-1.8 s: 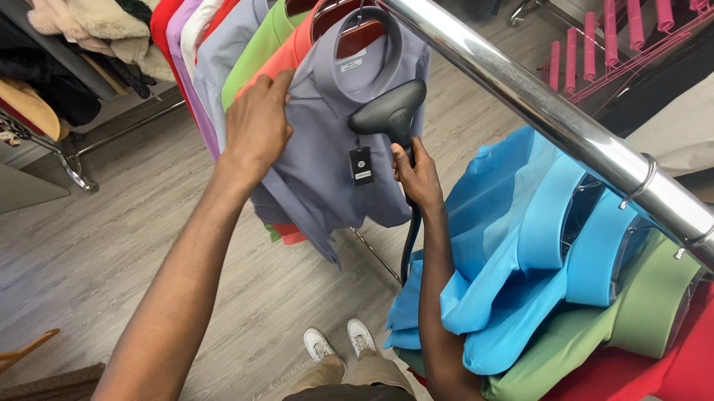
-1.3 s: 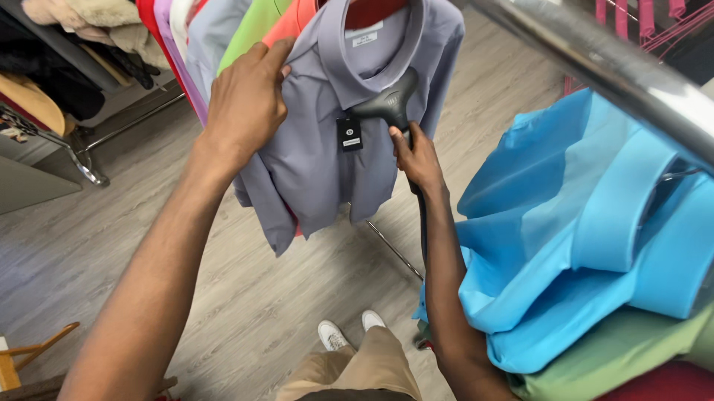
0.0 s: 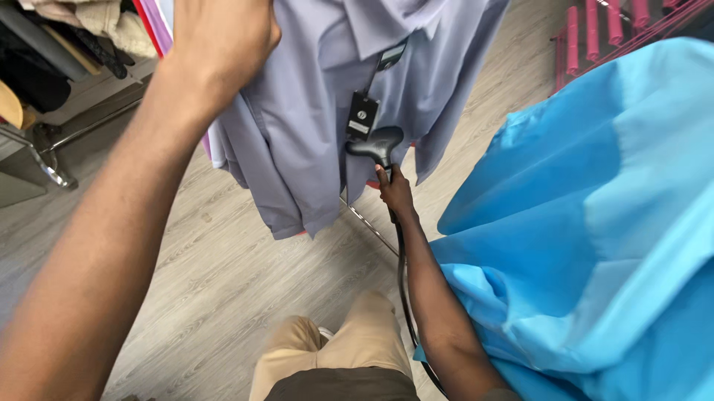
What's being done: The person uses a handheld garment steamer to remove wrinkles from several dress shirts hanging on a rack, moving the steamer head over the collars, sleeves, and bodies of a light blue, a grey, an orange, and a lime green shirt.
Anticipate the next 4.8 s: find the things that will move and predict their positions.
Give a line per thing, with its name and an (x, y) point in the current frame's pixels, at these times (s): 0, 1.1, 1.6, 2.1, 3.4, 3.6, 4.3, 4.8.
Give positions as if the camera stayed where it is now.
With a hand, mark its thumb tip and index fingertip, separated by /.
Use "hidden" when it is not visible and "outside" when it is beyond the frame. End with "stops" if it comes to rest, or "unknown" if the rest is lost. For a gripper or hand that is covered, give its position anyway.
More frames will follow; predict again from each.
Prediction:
black garment steamer wand: (380, 151) (489, 130) (493, 156) (492, 164) (490, 172) (483, 177) (508, 254) (485, 239)
grey dress shirt on hanger: (329, 106) (351, 121) (351, 121) (347, 104) (348, 124) (344, 130) (351, 118) (347, 115)
left hand: (264, 24)/(273, 6) (332, 121)/(331, 154) (448, 172)/(450, 160) (473, 99)/(468, 108) (465, 270)/(452, 273) (461, 295)/(461, 294) (386, 257)/(404, 261) (418, 352)/(427, 360)
right hand: (377, 166)/(382, 177) (481, 151)/(473, 178) (482, 175)/(475, 195) (482, 174)/(470, 198) (475, 198)/(492, 216) (462, 202)/(492, 199) (492, 281)/(523, 271) (454, 266)/(514, 249)

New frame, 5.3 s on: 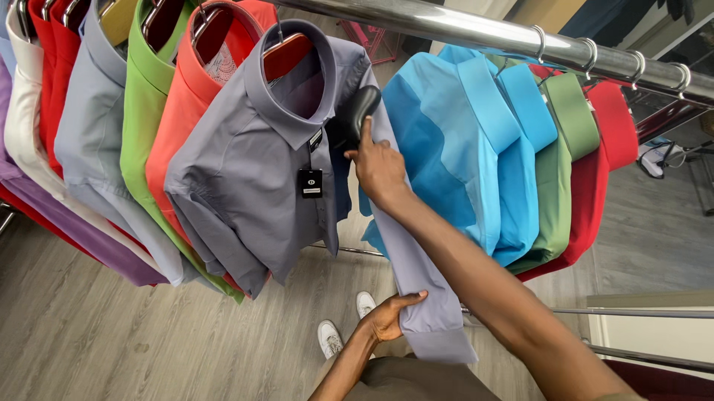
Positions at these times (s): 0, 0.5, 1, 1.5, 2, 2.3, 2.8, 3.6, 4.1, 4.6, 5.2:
black garment steamer wand: (355, 120) (391, 139) (399, 179) (399, 235) (403, 269) (402, 282) (383, 252) (374, 120) (438, 242) (419, 247) (453, 193)
grey dress shirt on hanger: (273, 167) (259, 176) (275, 161) (273, 164) (279, 164) (276, 167) (285, 171) (280, 163) (347, 160) (324, 122) (394, 129)
left hand: (425, 295)/(440, 294) (405, 283)/(406, 275) (397, 269)/(401, 260) (385, 259)/(388, 251) (387, 287)/(386, 280) (392, 306)/(393, 294) (386, 311)/(389, 301) (365, 318)/(369, 315) unknown
right hand: (345, 152)/(369, 116) (381, 155)/(404, 137) (389, 196)/(411, 181) (395, 252)/(413, 243) (402, 287)/(419, 279) (401, 299)/(417, 291) (383, 270)/(398, 263) (371, 143)/(386, 152) (439, 255)/(417, 265) (439, 272)/(411, 259) (486, 216)/(436, 233)

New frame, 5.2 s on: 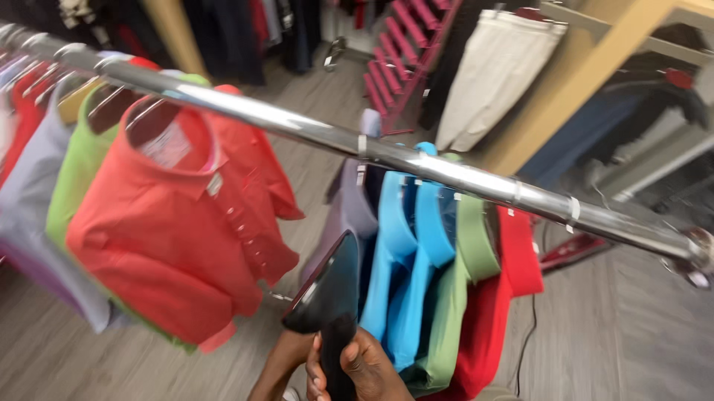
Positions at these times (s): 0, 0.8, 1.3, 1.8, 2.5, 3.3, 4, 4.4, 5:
black garment steamer wand: (334, 309) (267, 293) (189, 282) (141, 246) (90, 319) outside outside outside (132, 277)
grey dress shirt on hanger: (344, 217) (349, 234) stops
coral orange dress shirt on hanger: (184, 228) (163, 239) (171, 240) (161, 237) (159, 238) (111, 387) (126, 381) (108, 376) (185, 242)
left hand: (339, 314)/(341, 293) (126, 275)/(90, 283) (158, 341)/(157, 346) outside outside outside outside outside outside
right hand: (351, 344)/(313, 349) (283, 306)/(254, 325) (203, 287)/(184, 309) (154, 251)/(146, 274) (100, 320)/(104, 348) outside outside outside (144, 294)/(163, 307)

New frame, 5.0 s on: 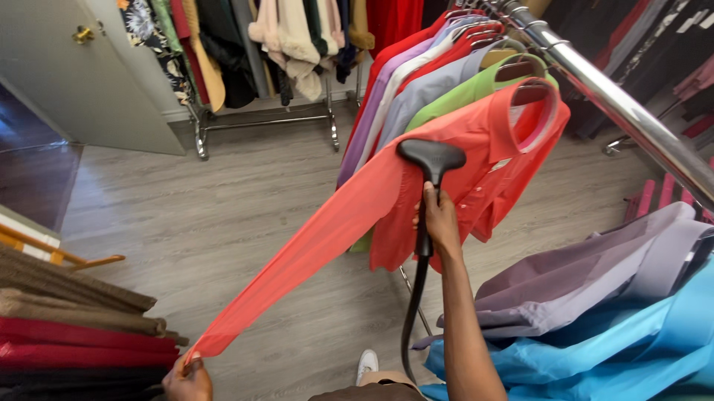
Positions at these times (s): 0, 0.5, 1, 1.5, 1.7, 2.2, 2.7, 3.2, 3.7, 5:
black garment steamer wand: (432, 169) (465, 154) (463, 156) (462, 157) (460, 157) (450, 188) (440, 228) (416, 264) (401, 288) (457, 197)
coral orange dress shirt on hanger: (452, 178) (457, 175) (462, 165) (456, 161) (459, 158) (464, 170) (465, 181) (458, 185) (449, 188) (442, 192)
left hand: (194, 354)/(184, 347) (214, 314)/(197, 315) (406, 246)/(409, 246) (418, 205)/(411, 198) (426, 216)/(411, 213) (421, 285)/(419, 289) (420, 311)/(413, 316) (408, 315)/(409, 313) (386, 312)/(388, 316) (347, 331)/(353, 330)
right hand: (429, 184)/(424, 201) (462, 171)/(463, 187) (462, 172)/(458, 188) (459, 170)/(456, 190) (456, 171)/(452, 188) (447, 199)/(445, 217) (438, 236)/(439, 254) (416, 273)/(416, 290) (402, 297)/(401, 314) (455, 212)/(452, 230)

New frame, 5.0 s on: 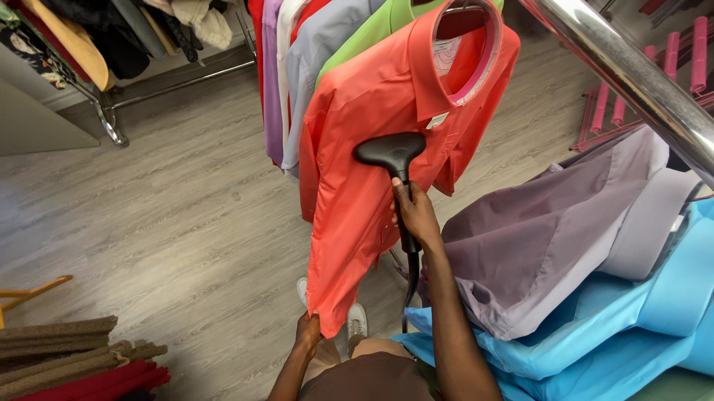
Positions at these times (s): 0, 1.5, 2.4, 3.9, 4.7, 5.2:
black garment steamer wand: (395, 160) (396, 158) (380, 196) (468, 131) (392, 192) (391, 204)
coral orange dress shirt on hanger: (385, 145) (418, 115) (426, 101) (418, 129) (406, 117) (385, 121)
left hand: (316, 310)/(323, 305) (365, 88)/(363, 78) (368, 100)/(371, 82) (342, 90)/(354, 61) (345, 91)/(335, 63) (335, 80)/(322, 61)
right hand: (395, 180)/(396, 199) (396, 173)/(396, 189) (379, 202)/(381, 220) (465, 149)/(459, 165) (388, 200)/(388, 219) (388, 211)/(388, 230)

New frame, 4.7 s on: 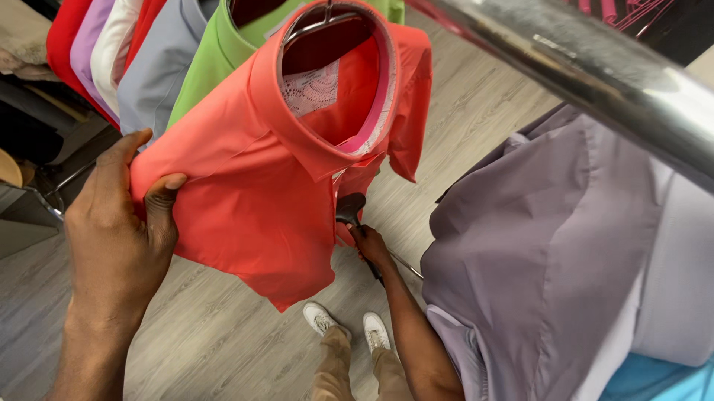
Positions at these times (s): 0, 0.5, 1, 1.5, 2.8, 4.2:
black garment steamer wand: (350, 211) (355, 222) (378, 167) (414, 123) (449, 183) outside
coral orange dress shirt on hanger: (284, 173) (261, 184) (274, 176) (298, 165) (315, 166) (332, 164)
left hand: (173, 170)/(143, 133) (153, 159)/(121, 137) (162, 161)/(114, 162) (260, 208)/(300, 209) (436, 213)/(436, 222) (364, 388)/(406, 399)
right hand: (347, 224)/(356, 242) (353, 233)/(361, 251) (377, 186)/(380, 204) (402, 152)/(406, 180) (440, 215)/(444, 242) outside

